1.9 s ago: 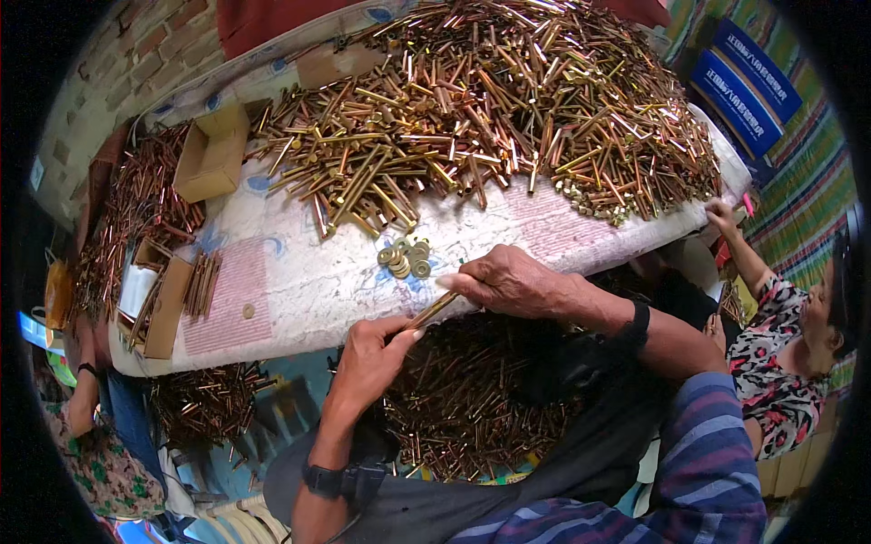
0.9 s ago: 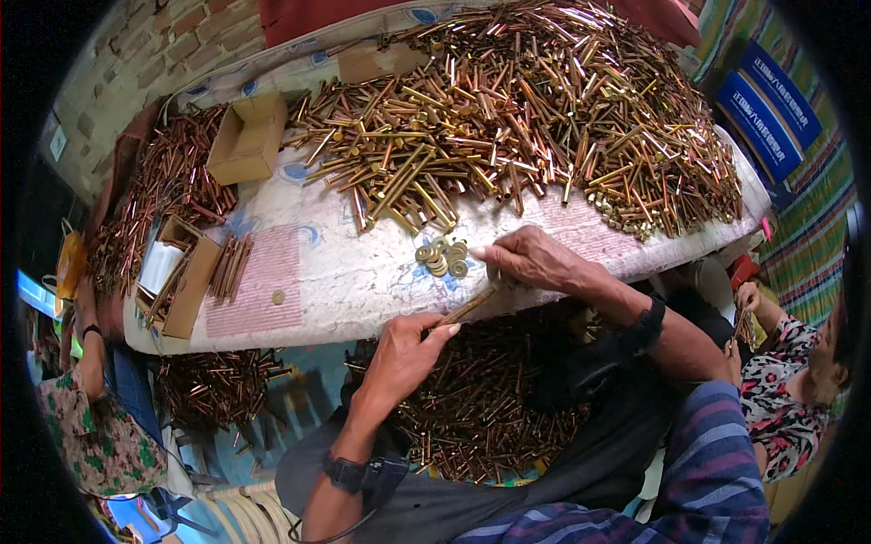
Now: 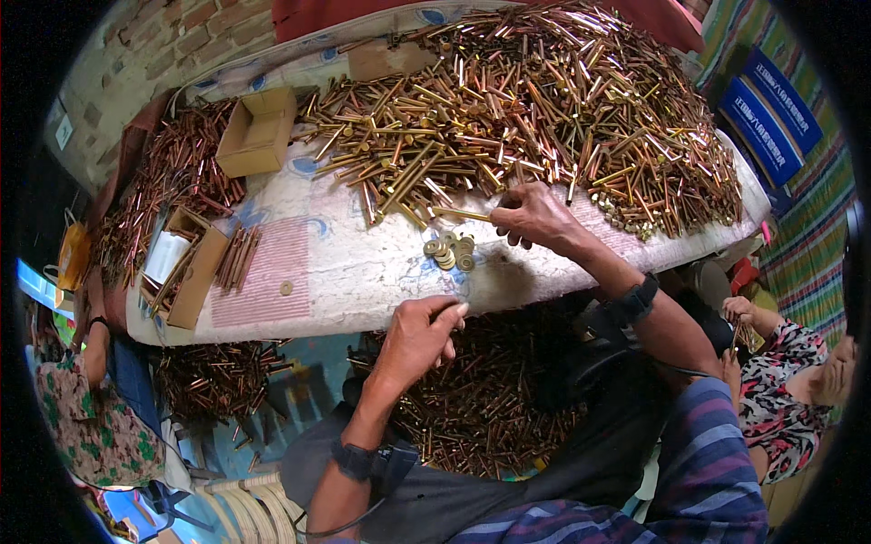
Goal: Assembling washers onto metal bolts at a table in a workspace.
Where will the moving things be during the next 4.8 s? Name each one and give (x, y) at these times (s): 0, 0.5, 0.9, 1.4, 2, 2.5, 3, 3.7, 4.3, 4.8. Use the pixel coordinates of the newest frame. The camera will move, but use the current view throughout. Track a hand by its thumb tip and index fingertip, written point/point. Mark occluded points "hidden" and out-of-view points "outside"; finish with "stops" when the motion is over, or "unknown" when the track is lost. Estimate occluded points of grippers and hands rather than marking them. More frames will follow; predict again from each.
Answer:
long brass bolt: (465, 214) (411, 266) (403, 280) (433, 280) (434, 287) (435, 267) (432, 267) (445, 278) (445, 301) (462, 291)
flat brass washer: hidden hidden (466, 258) (467, 241) (445, 258) (433, 291) (428, 288) (435, 295) hidden hidden
copper-coloured sleeve tube: hidden hidden hidden hidden (448, 196) (447, 198) (455, 201) (492, 234) (466, 293) (469, 290)
left hand: (462, 311)/(464, 311) (431, 261)/(449, 270) (419, 276)/(435, 290) (455, 304)/(453, 305) (430, 308)/(432, 308) (439, 302)/(440, 305) (435, 297)/(441, 306) (435, 304)/(442, 304) (446, 310)/(452, 295) (447, 311)/(450, 303)
right hand: (493, 215)/(506, 227) (475, 270)/(477, 266) (466, 270)/(481, 249) (470, 243)/(460, 234) (451, 253)/(437, 251) (469, 216)/(469, 203) (482, 202)/(482, 212) (517, 213)/(517, 222) (474, 277)/(491, 272) (609, 219)/(611, 205)

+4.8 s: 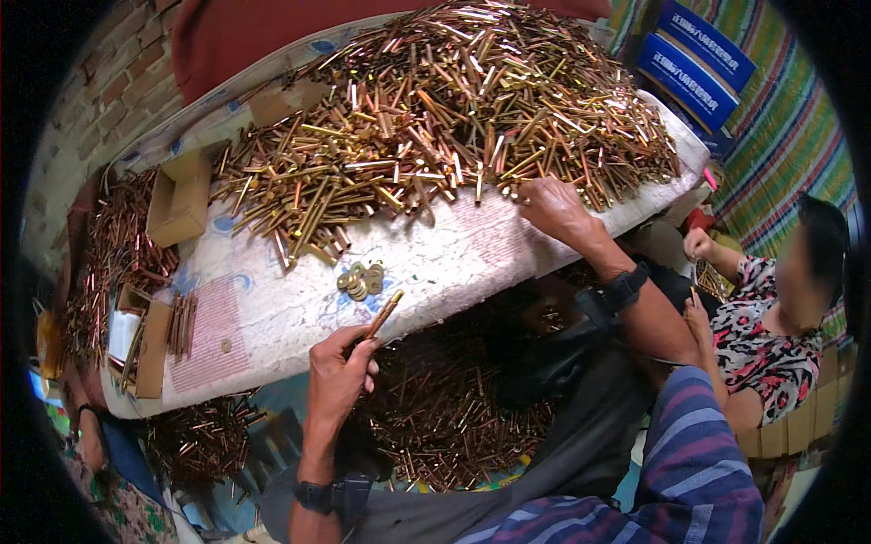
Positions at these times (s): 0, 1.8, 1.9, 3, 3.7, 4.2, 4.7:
long brass bolt: (381, 318) (389, 316) (390, 316) (383, 333) (388, 333) (390, 335) (395, 330)
copper-coloured sleeve tube: (381, 318) (385, 317) (385, 317) (378, 334) (385, 334) stops
small brass cone nut: hidden (407, 289) (407, 289) (403, 313) (407, 314) (407, 318) (412, 311)
left hand: (370, 341)/(373, 332) (373, 346)/(381, 335) (373, 346)/(381, 335) (379, 353)/(384, 347) stops
right hand: (524, 209)/(524, 195) (414, 296)/(407, 284) (414, 297)/(408, 284) (409, 309)/(427, 294) (408, 309)/(429, 306) (403, 313)/(438, 312) (397, 305)/(438, 312)

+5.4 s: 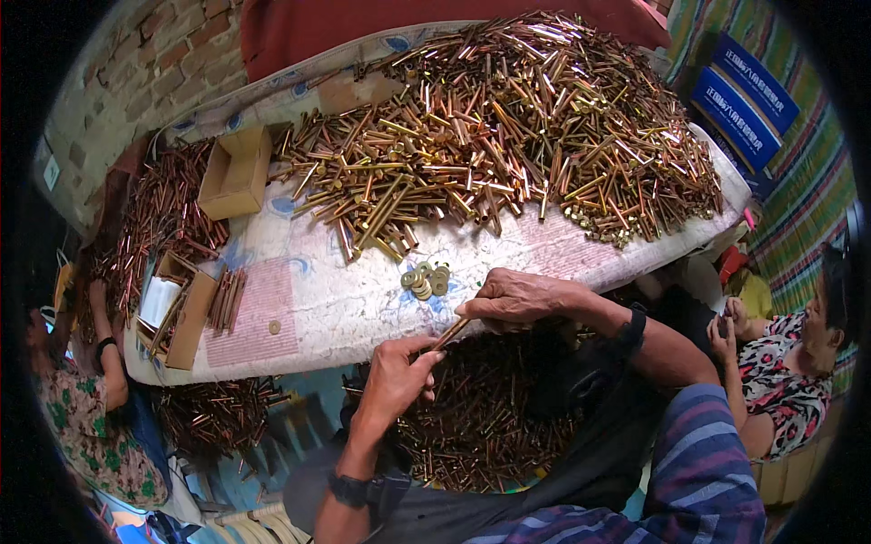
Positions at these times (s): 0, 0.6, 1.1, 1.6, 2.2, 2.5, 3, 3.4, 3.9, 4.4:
long brass bolt: (450, 333) (459, 360) hidden hidden hidden hidden hidden hidden hidden hidden
copper-coloured sleeve tube: (450, 333) (459, 360) hidden hidden hidden hidden hidden hidden hidden hidden
long brass bolt: hidden hidden (438, 234) (374, 289) (415, 299) (439, 306) (436, 311) (430, 284) (432, 289) (443, 292)
flat brass washer: hidden hidden hidden (441, 285) (436, 274) (448, 274) (445, 281) (429, 306) (428, 309) (434, 311)
copper-coloured sleeve tube: hidden hidden hidden hidden hidden hidden hidden hidden (490, 207) (480, 250)
left hand: (438, 353)/(440, 346) (472, 365)/(457, 353) (449, 308)/(458, 320) (380, 289)/(398, 300) (426, 323)/(431, 326) (441, 328)/(442, 338) (438, 323)/(439, 326) (436, 315)/(441, 319) stops
right hand: (457, 310)/(500, 325) (470, 218)/(487, 212) (466, 248)/(479, 254) (447, 298)/(444, 271) (442, 267)/(444, 267) (453, 270)/(443, 269) (450, 286)/(445, 290) (495, 238)/(495, 232) (502, 223)/(506, 227) (505, 226)/(504, 237)

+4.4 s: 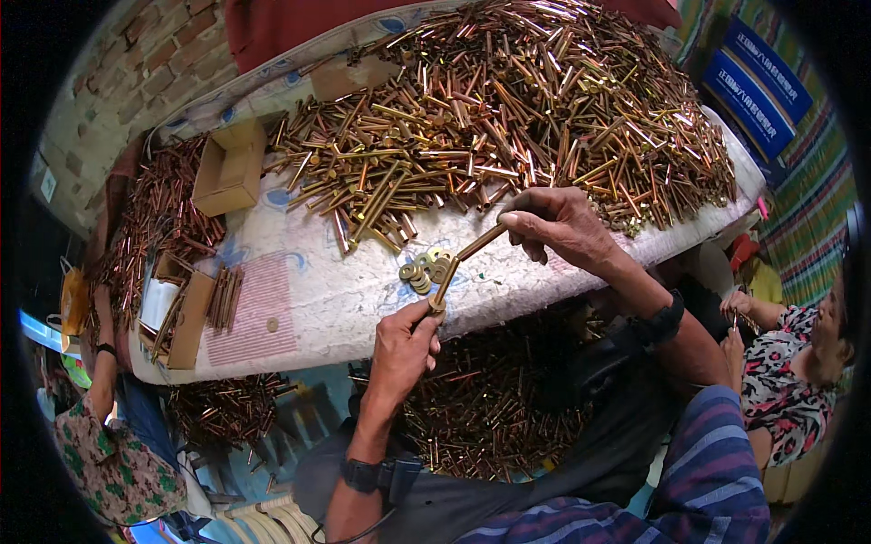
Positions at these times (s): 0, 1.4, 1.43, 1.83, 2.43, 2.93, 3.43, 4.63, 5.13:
long brass bolt: (445, 284) (462, 293) (463, 293) (461, 290) (461, 289) (460, 293) (459, 296) (456, 310) (457, 314)
copper-coloured sleeve tube: (482, 242) (462, 293) (463, 293) (461, 290) (461, 289) (460, 293) (459, 296) (456, 310) (457, 314)
small brass cone nut: hidden hidden hidden hidden (527, 223) (483, 266) (487, 272) (478, 293) (480, 297)
right hand: (508, 217)/(508, 228) (577, 200)/(586, 203) (578, 199)/(587, 202) (574, 207)/(580, 205) (530, 222)/(527, 229) (488, 271)/(490, 264) (491, 287)/(482, 266) (485, 292)/(492, 289) (479, 289)/(503, 294)

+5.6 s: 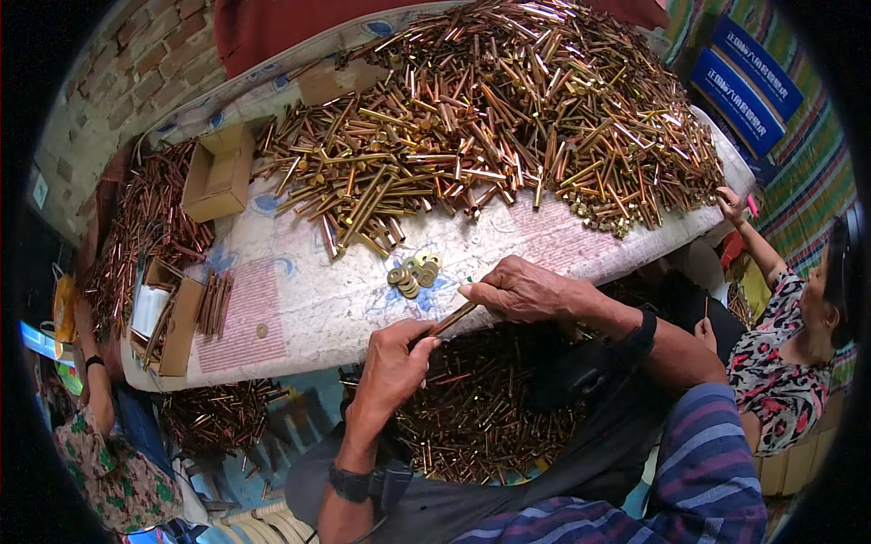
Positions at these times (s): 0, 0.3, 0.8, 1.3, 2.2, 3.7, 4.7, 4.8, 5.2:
long brass bolt: (452, 318) (443, 324) (432, 322) (460, 362) hidden hidden hidden hidden hidden
copper-coloured sleeve tube: (452, 318) (443, 324) (432, 322) (460, 362) hidden hidden hidden hidden hidden
small brass cone nut: (474, 302) (463, 308) (451, 302) hidden hidden hidden hidden hidden hidden
flat brass washer: hidden hidden hidden hidden hidden (416, 258) (394, 313) stops
left hand: (432, 339)/(435, 330) (425, 345)/(427, 334) (419, 343)/(420, 330) (454, 366)/(446, 348) (422, 327)/(429, 323) (401, 325)/(407, 316) stops
right hand: (466, 297)/(491, 304) (456, 301)/(492, 312) (438, 298)/(483, 305) (398, 202)/(395, 197) (413, 291)/(412, 295) (422, 252)/(419, 271) (481, 204)/(491, 194) (493, 200)/(504, 196) (492, 218)/(512, 208)

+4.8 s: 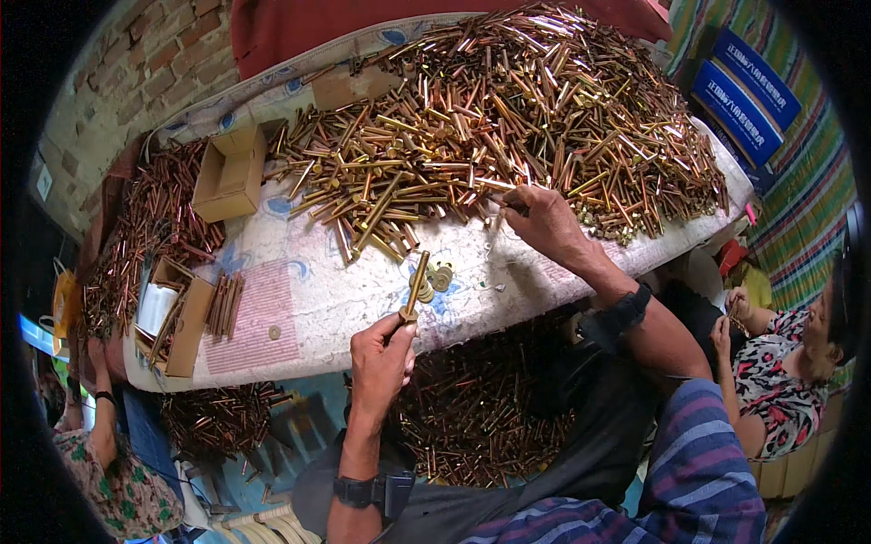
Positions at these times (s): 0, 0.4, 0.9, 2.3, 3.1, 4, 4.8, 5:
long brass bolt: (416, 286) (420, 287) (426, 290) (436, 298) (433, 298) (462, 308) (466, 325) (471, 327)
copper-coloured sleeve tube: hidden hidden (507, 222) (438, 294) (433, 298) (462, 308) (466, 325) (471, 327)
small brass cone nut: hidden hidden hidden hidden (483, 246) (491, 285) (492, 310) (496, 314)
left hand: (411, 325)/(419, 323) (415, 324)/(423, 324) (417, 326)/(425, 323) (434, 328)/(440, 319) (428, 328)/(434, 321) (440, 337)/(445, 331) (444, 345)/(448, 332) (447, 347)/(452, 334)
right hand: (506, 208)/(516, 204) (503, 225)/(522, 215) (510, 233)/(522, 235) (459, 286)/(452, 281) (488, 247)/(489, 241) (500, 295)/(491, 279) (495, 309)/(515, 301) (499, 313)/(518, 309)

